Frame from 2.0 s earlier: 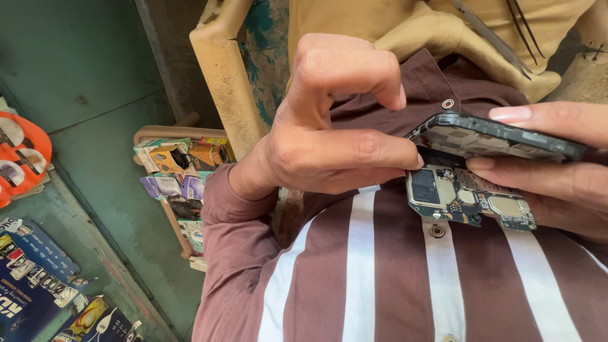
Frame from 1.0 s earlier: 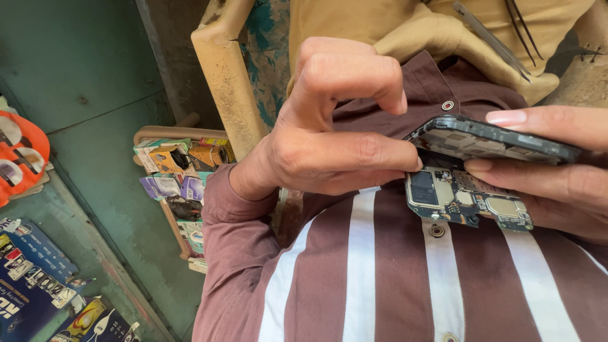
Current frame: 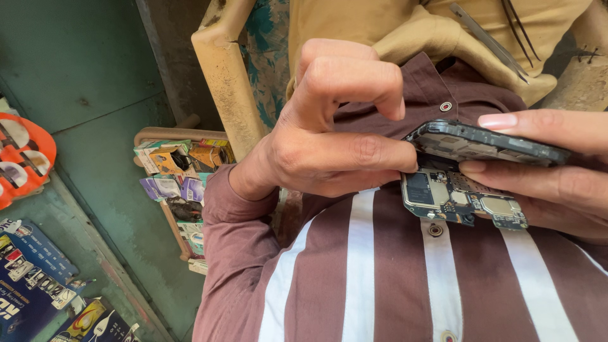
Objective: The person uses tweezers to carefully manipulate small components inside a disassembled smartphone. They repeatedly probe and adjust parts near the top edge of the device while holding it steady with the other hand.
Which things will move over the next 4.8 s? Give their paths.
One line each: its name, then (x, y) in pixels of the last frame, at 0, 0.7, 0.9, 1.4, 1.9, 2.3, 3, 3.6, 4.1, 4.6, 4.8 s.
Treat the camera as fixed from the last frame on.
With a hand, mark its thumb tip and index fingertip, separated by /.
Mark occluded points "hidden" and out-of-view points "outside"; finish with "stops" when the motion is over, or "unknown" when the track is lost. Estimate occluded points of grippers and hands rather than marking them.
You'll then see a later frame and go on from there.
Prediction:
black opened smartphone frame: (486, 145) (488, 147) (488, 147) (487, 147) (487, 148) (489, 153) (489, 167) stops
phone motherboard: (461, 198) (462, 198) (461, 199) (460, 198) (462, 198) (463, 204) (463, 213) stops
left hand: (390, 166)/(407, 155) (390, 166)/(408, 154) (393, 169)/(408, 155) (389, 169)/(408, 155) (390, 170)/(409, 157) (392, 166)/(408, 157) (381, 179)/(404, 167) (379, 180)/(405, 169) (385, 178)/(405, 168) (386, 175)/(407, 167) (387, 171)/(407, 166)
right hand: (486, 191)/(484, 153) (482, 192)/(488, 161) (481, 192)/(483, 156) (483, 192)/(481, 158) (483, 192)/(477, 150) (497, 191)/(462, 179) (510, 165)/(480, 169) (504, 167)/(474, 172) (503, 169)/(473, 172) (498, 160)/(469, 170) (500, 164)/(472, 172)

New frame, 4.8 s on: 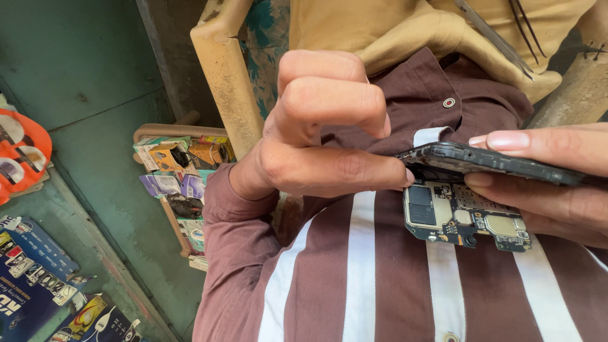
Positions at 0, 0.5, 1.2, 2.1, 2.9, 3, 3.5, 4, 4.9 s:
black opened smartphone frame: (493, 164) (494, 163) (494, 162) (490, 161) (492, 161) (491, 161) (490, 162) (490, 162) (456, 92)
phone motherboard: (465, 215) (466, 213) (466, 213) (463, 212) (464, 213) (464, 212) (464, 212) (463, 213) (476, 108)
right hand: (505, 162)/(475, 170) (506, 168)/(473, 167) (510, 164)/(478, 165) (506, 161)/(470, 163) (513, 163)/(485, 166) (506, 161)/(471, 163) (513, 165)/(482, 170) (512, 165)/(479, 169) (475, 110)/(483, 92)

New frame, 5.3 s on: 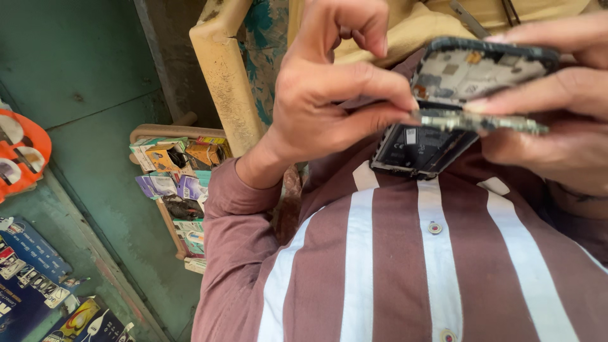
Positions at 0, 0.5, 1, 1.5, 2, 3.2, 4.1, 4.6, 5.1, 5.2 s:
black opened smartphone frame: (461, 97) (498, 156) (498, 162) (499, 161) (498, 159) stops
phone motherboard: (480, 122) (475, 205) (473, 209) (472, 209) (471, 207) stops
left hand: (412, 124)/(405, 93) (404, 166)/(410, 158) (392, 170)/(410, 158) (392, 171)/(410, 158) (389, 170)/(406, 157) (399, 167)/(409, 159) (400, 167)/(411, 155) (405, 172)/(410, 157) (400, 163)/(408, 156) (400, 163)/(408, 154)
right hand: (477, 131)/(487, 103) (487, 149)/(476, 154) (505, 150)/(479, 168) (503, 148)/(477, 164) (497, 145)/(472, 166) (493, 152)/(464, 163) (505, 151)/(476, 165) (509, 154)/(483, 168) (504, 149)/(478, 167) (500, 147)/(474, 167)

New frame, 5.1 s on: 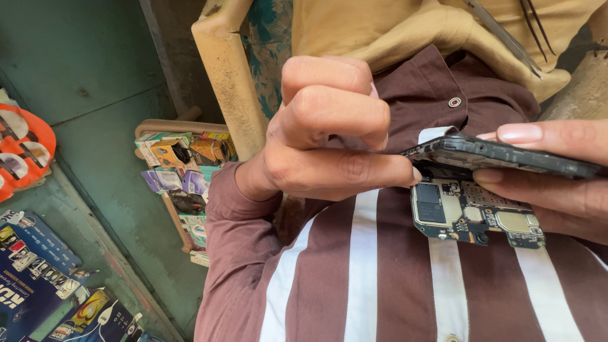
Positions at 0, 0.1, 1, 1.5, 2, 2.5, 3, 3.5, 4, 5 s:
left hand: (408, 171)/(418, 166) (408, 171)/(418, 164) (407, 175)/(416, 167) (416, 179)/(417, 170) (412, 172)/(421, 168) (406, 172)/(419, 168) (407, 183)/(416, 167) (407, 188)/(416, 168) (403, 189)/(417, 167) (400, 189)/(412, 168)
right hand: (513, 152)/(485, 168) (510, 149)/(481, 168) (501, 148)/(472, 169) (506, 156)/(476, 171) (492, 150)/(462, 165) (506, 152)/(474, 166) (510, 151)/(480, 168) (504, 154)/(472, 165) (507, 150)/(477, 169) (511, 162)/(475, 170)

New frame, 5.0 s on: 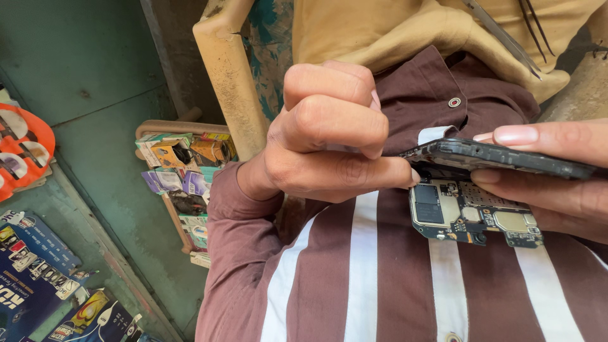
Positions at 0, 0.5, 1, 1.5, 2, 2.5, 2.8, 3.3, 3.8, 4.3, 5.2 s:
left hand: (400, 188)/(413, 167) (404, 179)/(418, 167) (435, 179)/(424, 170) (415, 178)/(420, 163) (421, 181)/(417, 165) (422, 185)/(418, 163) (430, 182)/(422, 161) (428, 180)/(417, 162) (417, 187)/(417, 164) (417, 187)/(420, 168) (422, 184)/(421, 164)
right hand: (511, 161)/(475, 169) (516, 166)/(484, 168) (511, 166)/(484, 170) (513, 169)/(488, 172) (514, 167)/(488, 175) (503, 166)/(474, 172) (499, 165)/(467, 171) (510, 167)/(479, 170) (506, 165)/(475, 168) (510, 161)/(481, 169) (502, 162)/(474, 170)

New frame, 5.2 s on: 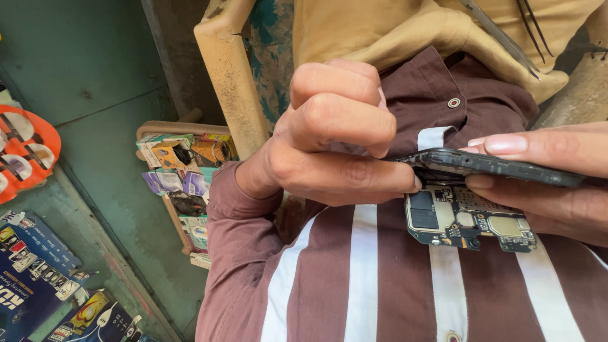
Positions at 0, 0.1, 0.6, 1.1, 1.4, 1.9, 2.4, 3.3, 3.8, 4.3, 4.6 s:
black opened smartphone frame: (492, 168) (492, 168) (491, 168) (492, 166) (494, 163) (496, 156) (457, 98) (452, 99) (457, 100) (456, 107) (455, 101)
phone motherboard: (467, 218) (468, 218) (467, 217) (468, 215) (468, 213) (471, 209) (480, 111) (472, 93) (482, 93) (491, 103) (499, 82)
left hand: (422, 189)/(421, 169) (420, 187)/(415, 167) (414, 195)/(415, 168) (413, 177)/(415, 168) (407, 180)/(414, 169) (411, 174)/(418, 165) (409, 125)/(408, 97) (407, 110)/(405, 84) (412, 105)/(406, 88) (420, 106)/(421, 95) (425, 96)/(426, 83)
right hand: (503, 165)/(474, 172) (502, 162)/(474, 173) (516, 167)/(486, 172) (500, 157)/(473, 173) (499, 158)/(469, 170) (515, 167)/(493, 142) (473, 115)/(487, 97) (468, 103)/(485, 84) (480, 100)/(497, 84) (479, 115)/(500, 102) (484, 100)/(496, 87)

